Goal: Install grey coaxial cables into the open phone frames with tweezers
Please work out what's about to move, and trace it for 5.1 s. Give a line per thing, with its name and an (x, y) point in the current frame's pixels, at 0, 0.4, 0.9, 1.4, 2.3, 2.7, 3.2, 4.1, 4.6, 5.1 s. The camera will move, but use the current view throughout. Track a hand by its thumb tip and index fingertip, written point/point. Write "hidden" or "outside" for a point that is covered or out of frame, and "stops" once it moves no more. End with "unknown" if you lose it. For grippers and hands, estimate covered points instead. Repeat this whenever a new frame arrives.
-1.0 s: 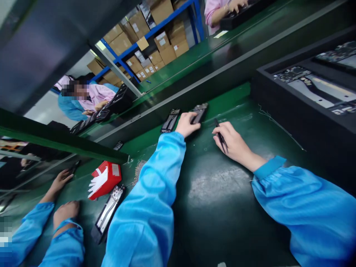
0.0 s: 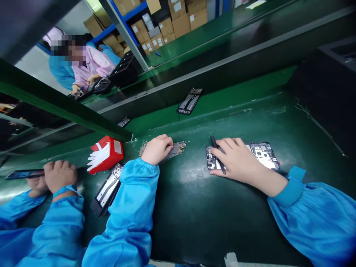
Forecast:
black tweezers: (217, 154) (219, 153) (226, 151) (227, 151) (227, 149) (227, 150) (220, 158) (224, 151) stops
left hand: (170, 146)/(171, 148) (171, 146)/(173, 147) (201, 157)/(201, 158) (204, 158)/(205, 161) (208, 159)/(205, 164) stops
right hand: (211, 171)/(212, 151) (219, 155)/(210, 150) (217, 155)/(213, 153) (217, 155)/(215, 156) (215, 154)/(214, 153) (215, 155)/(214, 154) (213, 160)/(211, 160) (214, 155)/(212, 155) stops

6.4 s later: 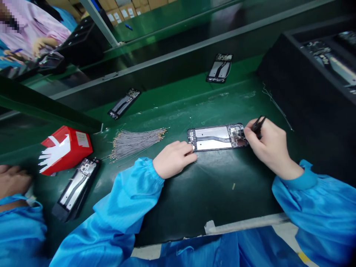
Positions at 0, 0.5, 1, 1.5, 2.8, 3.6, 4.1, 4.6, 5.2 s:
black tweezers: (255, 128) (246, 146) (244, 144) (244, 145) (224, 144) (219, 141) (218, 138) (215, 137) (213, 137)
open black phone frame: (217, 138) (196, 139) (196, 139) (196, 139) (197, 146) stops
grey coaxial cable: (210, 153) (199, 151) (198, 151) (198, 151) (196, 156) hidden hidden hidden hidden
left hand: (191, 156)/(190, 158) (204, 156)/(202, 157) (206, 153)/(204, 154) (206, 153)/(204, 154) (208, 152)/(213, 151) (205, 159)/(213, 157) (203, 156)/(211, 156) (202, 157)/(210, 157) (201, 158)/(210, 157)
right hand: (248, 127)/(246, 129) (230, 152)/(228, 147) (229, 150)/(227, 148) (228, 152)/(227, 149) (222, 152)/(213, 145) (220, 151)/(212, 143) (218, 152)/(212, 141) (217, 153)/(210, 141) (213, 152)/(209, 140)

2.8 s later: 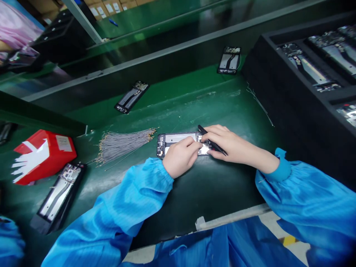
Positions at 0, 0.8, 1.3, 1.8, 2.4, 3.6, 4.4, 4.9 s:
black tweezers: (212, 142) (208, 139) (206, 137) (204, 136) (202, 136) (198, 138) (195, 136) (194, 137)
left hand: (198, 150)/(202, 149) (195, 157)/(203, 155) (192, 154)/(200, 154) (191, 156)/(199, 155) (190, 157)/(199, 156) (189, 152)/(192, 154) (189, 151)/(192, 153) (188, 155)/(192, 159)
right hand: (210, 150)/(202, 144) (209, 149)/(201, 141) (207, 150)/(201, 140) (206, 151)/(199, 140) (203, 150)/(199, 138) (197, 151)/(194, 141) (195, 148)/(191, 140) (199, 150)/(190, 142)

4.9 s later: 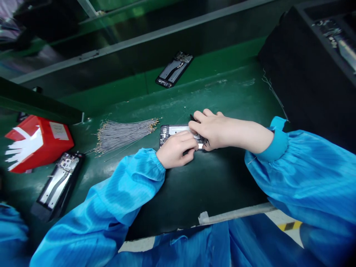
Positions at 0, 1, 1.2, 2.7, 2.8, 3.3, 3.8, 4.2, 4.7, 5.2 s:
black tweezers: (199, 130) (214, 106) (215, 106) (190, 134) (192, 136) (199, 130) (199, 129) (196, 139) (189, 144) (189, 141)
open black phone frame: (188, 137) (147, 54) (149, 57) stops
open black phone frame: (174, 69) (174, 69) (188, 65) (212, 136) stops
grey coaxial cable: hidden hidden hidden (147, 138) (147, 140) hidden hidden hidden (146, 150) (147, 149)
left hand: (193, 149)/(197, 153) (168, 74)/(160, 65) (185, 79)/(175, 67) (172, 143)/(175, 145) (175, 144)/(178, 146) (176, 143)/(176, 147) (177, 144)/(176, 148) (177, 145)/(176, 148) (176, 144)/(177, 146) (177, 144)/(177, 145)
right hand: (204, 144)/(195, 135) (206, 111)/(207, 106) (206, 111)/(207, 106) (183, 136)/(177, 133) (185, 138)/(179, 137) (190, 135)/(188, 139) (189, 136)/(186, 138) (187, 141)/(184, 141) (185, 144)/(183, 146) (184, 143)/(181, 144)

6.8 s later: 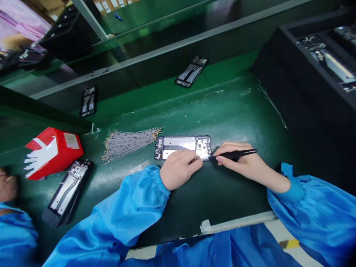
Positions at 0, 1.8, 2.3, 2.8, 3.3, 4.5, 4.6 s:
black tweezers: (235, 154) (216, 150) (212, 148) (211, 147) (208, 145) (206, 143) (206, 142)
left hand: (199, 162)/(198, 163) (197, 159)/(197, 159) (199, 155)/(201, 157) (197, 165)/(206, 163) (191, 164)/(200, 162) stops
right hand: (218, 158)/(215, 159) (211, 156)/(203, 149) (210, 156)/(202, 148) (210, 155)/(202, 147) (208, 155)/(201, 146) (205, 155)/(200, 145) (204, 155)/(200, 145)

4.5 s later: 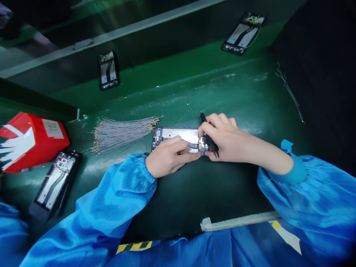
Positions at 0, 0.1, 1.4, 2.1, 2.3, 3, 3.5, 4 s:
black tweezers: (210, 136) (210, 136) (204, 133) (205, 137) (205, 138) (201, 138) (219, 105) (221, 98)
open black phone frame: (184, 142) (184, 142) (182, 142) (181, 142) (181, 142) (183, 143) (192, 140) hidden
left hand: (192, 157)/(201, 156) (191, 157)/(200, 157) (183, 163)/(190, 171) (187, 153)/(192, 156) (186, 152)/(192, 155) (187, 156)/(191, 161) (189, 152)/(195, 127) unknown
right hand: (208, 149)/(203, 138) (207, 149)/(203, 138) (197, 152)/(199, 135) (195, 153)/(198, 139) (195, 151)/(197, 138) (196, 149)/(196, 138) (206, 112)/(206, 104) (213, 103)/(211, 95)

